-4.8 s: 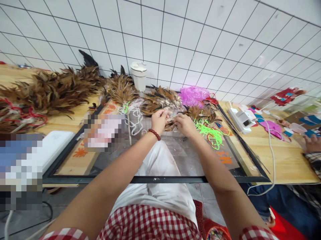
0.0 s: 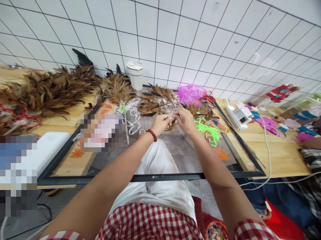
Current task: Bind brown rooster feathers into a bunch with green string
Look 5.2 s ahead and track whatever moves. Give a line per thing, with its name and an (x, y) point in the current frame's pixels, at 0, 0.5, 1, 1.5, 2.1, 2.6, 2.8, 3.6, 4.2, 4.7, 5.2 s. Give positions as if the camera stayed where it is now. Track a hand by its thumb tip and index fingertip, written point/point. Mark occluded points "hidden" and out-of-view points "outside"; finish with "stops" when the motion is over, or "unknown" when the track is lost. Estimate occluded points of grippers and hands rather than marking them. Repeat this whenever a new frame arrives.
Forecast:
left hand: (173, 117)/(171, 124) (168, 113)/(168, 118) (169, 115)/(170, 118) (172, 116)/(172, 121) unknown
right hand: (174, 115)/(173, 117) (176, 118)/(174, 118) (174, 117)/(170, 118) (175, 116)/(171, 109) (177, 117)/(176, 113) (179, 116)/(178, 117) (175, 118)/(175, 119) (179, 120)/(174, 121) (174, 116)/(170, 111) (177, 126)/(172, 126) (177, 118)/(172, 117)

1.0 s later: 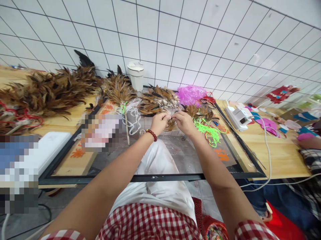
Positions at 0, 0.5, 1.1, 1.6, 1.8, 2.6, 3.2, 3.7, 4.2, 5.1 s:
right hand: (174, 118)/(170, 118) (175, 116)/(172, 110) (177, 118)/(176, 113) (179, 116)/(178, 118) (175, 118)/(175, 119) (179, 121)/(174, 122) (175, 116)/(170, 111) (177, 127)/(172, 126) (178, 119)/(172, 118) (177, 114)/(177, 117)

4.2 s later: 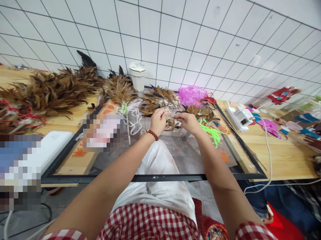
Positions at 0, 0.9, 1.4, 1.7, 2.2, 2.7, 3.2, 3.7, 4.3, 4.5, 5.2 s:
right hand: (178, 119)/(173, 118) (178, 115)/(178, 117) (176, 115)/(175, 118) (175, 116)/(174, 116) (187, 122)/(183, 122) (179, 121)/(177, 121) (178, 114)/(177, 112) (176, 115)/(175, 111) (176, 116)/(176, 109) (176, 117)/(175, 111) (178, 112)/(178, 114)

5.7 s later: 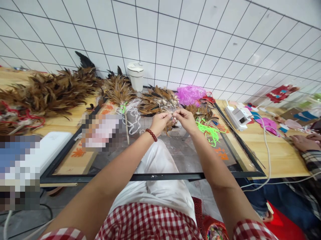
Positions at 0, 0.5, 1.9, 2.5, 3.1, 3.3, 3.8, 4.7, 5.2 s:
left hand: (174, 114)/(174, 118) (174, 114)/(173, 118) (174, 116)/(172, 122) (174, 114)/(172, 119) (168, 113)/(169, 117) (170, 115)/(170, 118) (165, 112)/(167, 114) (170, 112)/(169, 117) (173, 116)/(170, 120)
right hand: (173, 114)/(173, 116) (175, 113)/(172, 112) (175, 116)/(172, 110) (176, 116)/(171, 104) (178, 118)/(176, 118) (175, 118)/(170, 119) (173, 115)/(171, 112) (171, 112)/(170, 108) (170, 112)/(170, 114)

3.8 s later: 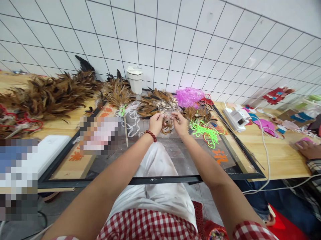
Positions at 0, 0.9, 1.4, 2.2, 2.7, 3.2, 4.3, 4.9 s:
left hand: (164, 114)/(166, 117) (169, 115)/(168, 119) (172, 118)/(170, 122) (165, 112)/(165, 115) (168, 114)/(167, 117) (170, 114)/(167, 121) (162, 109)/(162, 115) (160, 108)/(160, 114)
right hand: (172, 118)/(171, 114) (170, 114)/(169, 110) (170, 114)/(169, 116) (169, 114)/(169, 116) (167, 115)/(169, 120) (170, 115)/(170, 115) stops

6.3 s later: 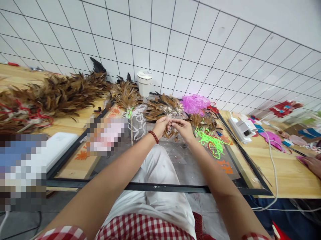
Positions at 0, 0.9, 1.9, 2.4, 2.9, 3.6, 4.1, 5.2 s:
left hand: (172, 116)/(170, 122) (173, 117)/(174, 120) (169, 115)/(168, 120) (169, 115)/(168, 120) (175, 119)/(173, 124) (174, 118)/(172, 123) (173, 118)/(172, 123) (176, 122)/(175, 126)
right hand: (172, 124)/(172, 121) (171, 122)/(177, 123) (182, 125)/(179, 125) (181, 120)/(182, 118) (180, 123)/(177, 123) (180, 121)/(179, 120) (180, 130)/(177, 128) (178, 124)/(176, 119)

